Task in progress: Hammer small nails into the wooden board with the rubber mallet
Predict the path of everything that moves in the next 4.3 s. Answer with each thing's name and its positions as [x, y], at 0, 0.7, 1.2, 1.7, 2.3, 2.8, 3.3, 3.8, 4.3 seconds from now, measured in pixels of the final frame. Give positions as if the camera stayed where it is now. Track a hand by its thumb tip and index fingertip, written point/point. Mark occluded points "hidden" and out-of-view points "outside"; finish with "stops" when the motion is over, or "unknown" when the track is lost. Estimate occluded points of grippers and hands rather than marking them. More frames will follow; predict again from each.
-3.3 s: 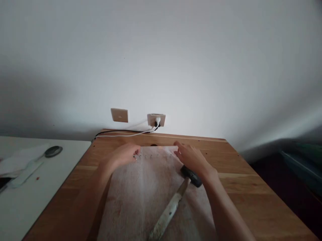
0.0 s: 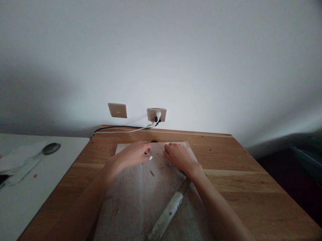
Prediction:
left hand: [147, 157]/[149, 156] [144, 153]/[145, 155] [143, 153]/[146, 154] [145, 157]/[144, 161] [140, 153]/[141, 155] [139, 151]/[142, 151] [138, 150]/[141, 150] [138, 148]/[141, 151] [150, 163]/[155, 166]
right hand: [166, 150]/[167, 154] [159, 151]/[159, 150] [158, 151]/[157, 152] [156, 160]/[156, 162] [152, 154]/[149, 156] [153, 154]/[147, 154] [151, 157]/[144, 154] [166, 153]/[165, 159] [182, 218]/[177, 201]

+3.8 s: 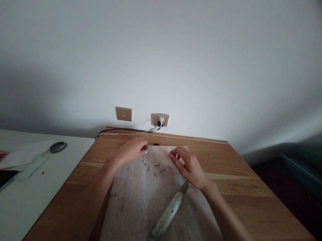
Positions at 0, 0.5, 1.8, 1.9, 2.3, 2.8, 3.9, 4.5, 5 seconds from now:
black rubber mallet with wooden handle: [179, 195] [179, 195] [179, 195] [179, 195] [181, 197] [199, 205] [213, 199] [209, 174] [207, 179]
small metal nail: hidden hidden [135, 151] [136, 151] [143, 149] [180, 153] stops
left hand: [143, 150]/[145, 152] [154, 164]/[158, 168] [132, 154]/[136, 152] [133, 154]/[138, 152] [140, 151]/[145, 150] [179, 154]/[182, 155] [176, 156]/[184, 153] [176, 156]/[182, 153] [175, 155]/[183, 150]
right hand: [170, 155]/[169, 160] [183, 216]/[178, 201] unknown

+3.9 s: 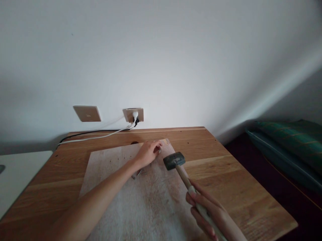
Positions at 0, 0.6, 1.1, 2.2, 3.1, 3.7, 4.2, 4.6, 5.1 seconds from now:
black rubber mallet with wooden handle: [192, 190] [188, 164] [186, 170] [186, 171] [184, 168] [185, 167] [184, 167] [184, 167] [176, 164]
left hand: [156, 152]/[163, 148] [156, 152]/[162, 147] [155, 151]/[162, 144] [154, 152]/[163, 145] [149, 154]/[153, 155] [150, 150]/[152, 151] [150, 150]/[151, 151] [149, 152]/[151, 152] [148, 152]/[151, 148]
right hand: [191, 187]/[183, 179] [184, 168]/[182, 151] [184, 175]/[179, 158] [182, 173]/[177, 157] [180, 170]/[176, 156] [180, 168]/[178, 154] [180, 169]/[176, 155] [180, 170]/[176, 156] [171, 166]/[169, 150]

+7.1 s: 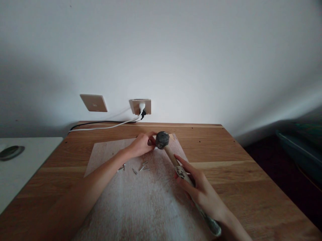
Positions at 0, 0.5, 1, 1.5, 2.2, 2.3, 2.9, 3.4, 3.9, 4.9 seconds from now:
black rubber mallet with wooden handle: [182, 173] [181, 173] [183, 172] [183, 171] [182, 171] [182, 171] [173, 168] [171, 174] [172, 174] [176, 170]
left hand: [152, 146]/[159, 139] [151, 146]/[158, 141] [151, 148]/[155, 142] [141, 158]/[145, 161] [146, 149]/[150, 150] [147, 150]/[150, 150] [146, 148]/[150, 146] [145, 148]/[152, 139] [144, 148]/[151, 141] [146, 167]/[148, 171]
right hand: [177, 176]/[173, 156] [177, 177]/[173, 157] [179, 175]/[175, 155] [179, 174]/[175, 154] [179, 175]/[175, 155] [178, 175]/[175, 155] [167, 170]/[167, 150] [167, 178]/[164, 157] [168, 179]/[164, 157] [170, 172]/[171, 153]

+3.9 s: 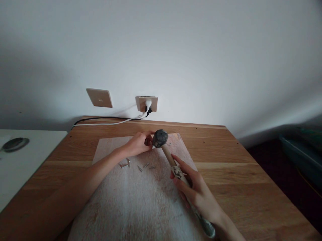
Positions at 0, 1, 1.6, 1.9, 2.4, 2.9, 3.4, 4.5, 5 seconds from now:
black rubber mallet with wooden handle: [178, 173] [183, 169] [183, 169] [183, 169] [183, 169] [182, 169] [171, 171] [170, 174] [173, 171]
small metal nail: hidden hidden [145, 170] [145, 159] [146, 144] stops
small metal nail: hidden hidden hidden hidden [141, 161] [141, 161] [141, 161] [141, 161] [139, 152]
left hand: [149, 146]/[156, 139] [151, 165]/[153, 168] [141, 173]/[147, 174] [145, 170]/[150, 172] [143, 145]/[146, 145] [143, 147]/[148, 147] [142, 147]/[149, 140] [142, 147]/[145, 141] [137, 159]/[143, 162]
right hand: [174, 177]/[170, 156] [177, 171]/[177, 152] [178, 171]/[177, 151] [178, 171]/[177, 152] [178, 171]/[177, 152] [177, 171]/[176, 152] [165, 175]/[164, 152] [164, 177]/[163, 156] [167, 174]/[168, 153]

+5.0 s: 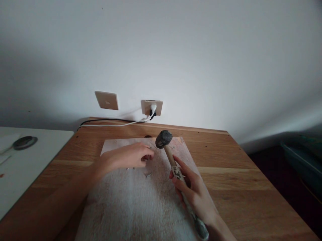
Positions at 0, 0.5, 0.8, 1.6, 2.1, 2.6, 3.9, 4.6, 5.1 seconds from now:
black rubber mallet with wooden handle: [178, 174] [177, 175] [177, 175] [167, 176] [164, 177] [162, 178] [177, 170] stops
small metal nail: [144, 154] [143, 147] [142, 147] [143, 149] [142, 149] [141, 149] [142, 150] hidden hidden
left hand: [142, 161]/[147, 164] [141, 149]/[144, 148] [141, 148]/[143, 148] [138, 149]/[145, 144] [139, 149]/[146, 141] [138, 149]/[146, 141] [149, 179]/[147, 174] [151, 181]/[153, 184] [140, 174]/[142, 171]
right hand: [172, 176]/[172, 156] [171, 177]/[171, 157] [172, 178]/[171, 157] [163, 181]/[162, 158] [160, 183]/[159, 160] [159, 185]/[157, 161] [170, 171]/[173, 153] stops

